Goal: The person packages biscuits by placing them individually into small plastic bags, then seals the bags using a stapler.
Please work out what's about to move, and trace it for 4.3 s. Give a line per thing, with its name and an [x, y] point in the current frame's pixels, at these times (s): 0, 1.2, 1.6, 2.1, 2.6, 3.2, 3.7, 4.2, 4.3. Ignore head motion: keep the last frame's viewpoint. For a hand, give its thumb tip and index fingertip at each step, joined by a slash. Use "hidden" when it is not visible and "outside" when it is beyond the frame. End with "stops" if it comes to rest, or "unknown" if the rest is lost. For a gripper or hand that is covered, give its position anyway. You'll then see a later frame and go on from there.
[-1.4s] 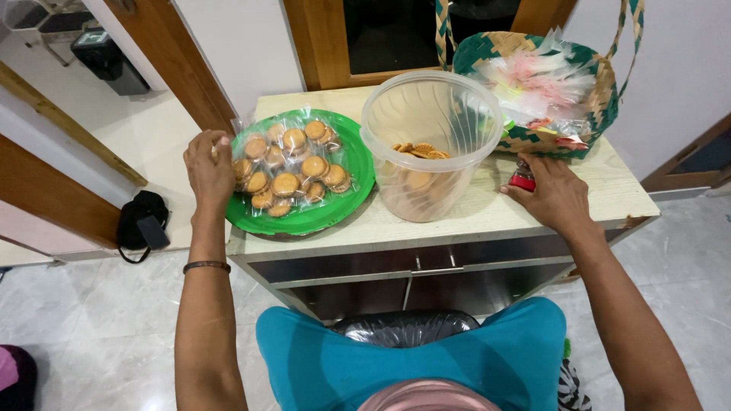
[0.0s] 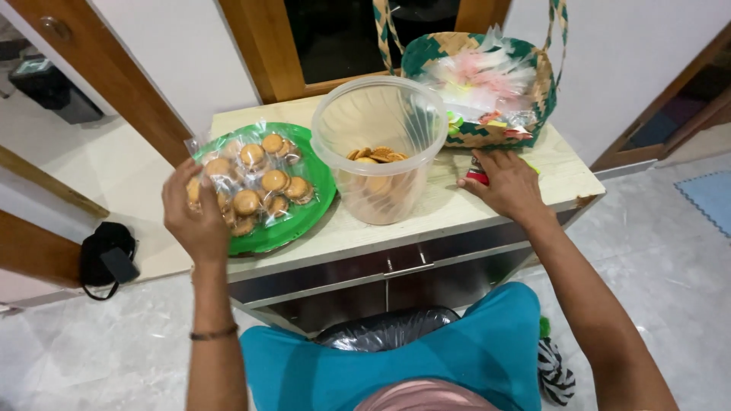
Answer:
left hand: [204, 181]/[202, 168] [347, 242]/[355, 238] [345, 244]/[352, 239] [342, 245]/[352, 241] [344, 248]/[353, 243] stops
right hand: [462, 180]/[474, 152] [469, 105]/[465, 100] [463, 136]/[451, 127] [463, 130]/[455, 133] [456, 127]/[452, 128] [473, 136]/[469, 133] stops

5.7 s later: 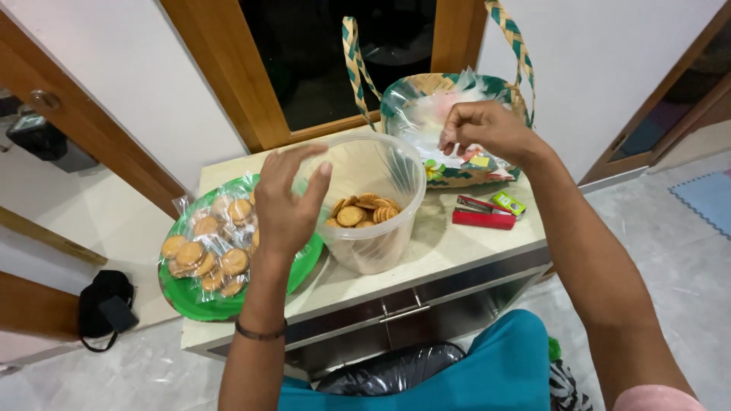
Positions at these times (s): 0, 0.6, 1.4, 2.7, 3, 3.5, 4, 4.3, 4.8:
small clear plastic bag: [420, 128] [349, 124] [350, 132] [351, 151] stops
left hand: [328, 166]/[325, 150] [331, 130]/[336, 128] [333, 122]/[334, 148] [351, 137]/[341, 162] [348, 140]/[349, 163] [345, 144]/[347, 162] [345, 149]/[346, 168] [339, 150]/[342, 172] [341, 139]/[345, 139]
right hand: [446, 137]/[445, 140] [376, 141]/[371, 120] [372, 106]/[380, 109] [349, 135]/[347, 138] [348, 136]/[346, 140] [345, 152]/[340, 136] [350, 148]/[350, 132] [361, 147]/[352, 153] [375, 150]/[352, 162]

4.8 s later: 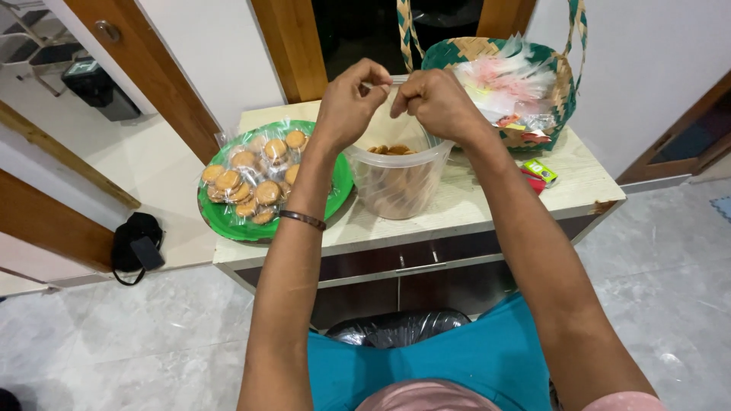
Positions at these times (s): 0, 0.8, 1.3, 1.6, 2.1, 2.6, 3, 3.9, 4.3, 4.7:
left hand: [386, 86]/[389, 86] [384, 83]/[380, 95] [375, 75]/[375, 86] [390, 89]/[393, 67] [403, 109]/[406, 61] [392, 115]/[397, 80] [393, 114]/[396, 84] [407, 102]/[387, 115] [404, 103]/[386, 110] [403, 100]/[385, 105]
right hand: [416, 105]/[392, 114] [409, 103]/[377, 113] [397, 112]/[380, 116] [394, 100]/[393, 109] [389, 94]/[387, 105] [383, 87]/[393, 108] [387, 79]/[396, 108] [387, 72]/[400, 111] stops

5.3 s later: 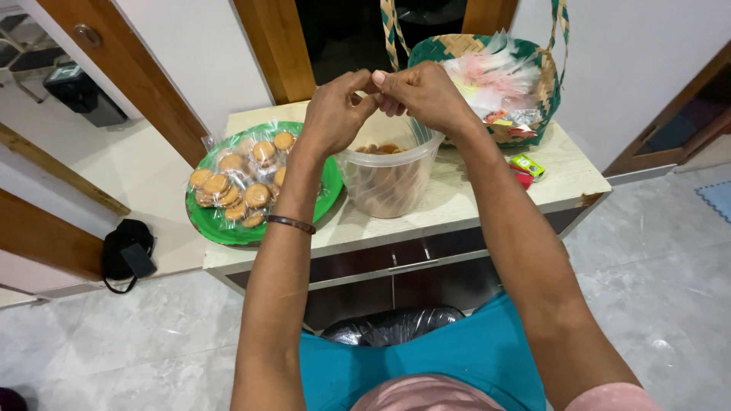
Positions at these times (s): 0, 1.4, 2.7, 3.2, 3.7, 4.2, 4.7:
left hand: [377, 96]/[377, 102] [377, 90]/[365, 97] [380, 85]/[371, 99] [378, 85]/[367, 115] [374, 100]/[373, 118] [375, 100]/[370, 115] [373, 103]/[375, 103]

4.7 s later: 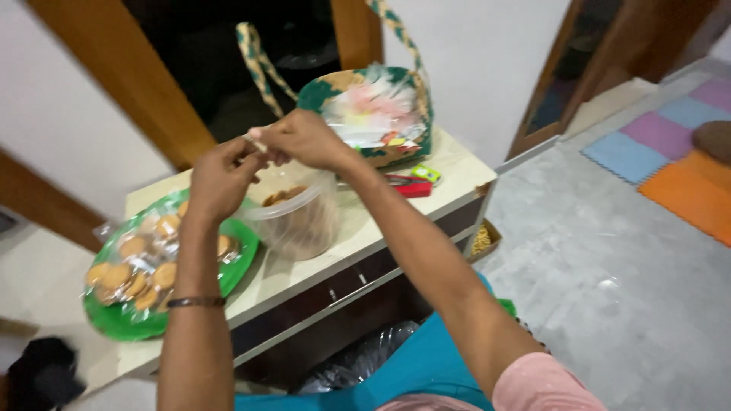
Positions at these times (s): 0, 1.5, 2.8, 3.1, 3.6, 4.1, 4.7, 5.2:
small clear plastic bag: [263, 154] [253, 175] [261, 187] [260, 190] [263, 190] [264, 190] [266, 183] [265, 183]
left hand: [260, 160]/[263, 159] [218, 155]/[229, 159] [227, 159]/[238, 167] stops
right hand: [252, 133]/[265, 160] [298, 206]/[298, 201] [296, 213]/[288, 205] [309, 219]/[305, 213] [317, 220]/[302, 210] [305, 228]/[317, 214] [291, 215]/[288, 205] [291, 215]/[292, 211]

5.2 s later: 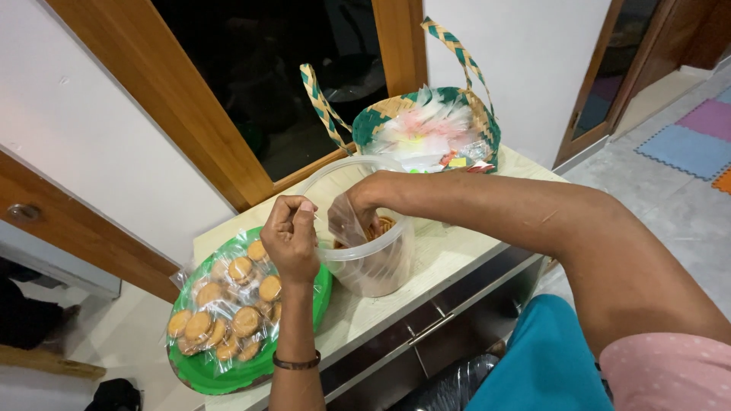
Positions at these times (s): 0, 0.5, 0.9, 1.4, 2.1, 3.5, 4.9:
small clear plastic bag: [338, 220] [339, 221] [338, 221] [327, 203] [336, 188] [313, 161] [303, 151]
small stack of round biscuits: hidden hidden hidden hidden [352, 147] [326, 163] [326, 154]
left hand: [306, 204]/[314, 209] [306, 204]/[315, 210] [304, 204]/[313, 210] [298, 196]/[309, 203] [322, 183]/[329, 189] [307, 168]/[308, 160] [297, 167]/[288, 158]
right hand: [358, 249]/[355, 244] [358, 247]/[353, 240] [370, 245]/[355, 241] [363, 233]/[346, 223] [345, 143]/[333, 137] [327, 161]/[320, 144] [338, 145]/[333, 133]

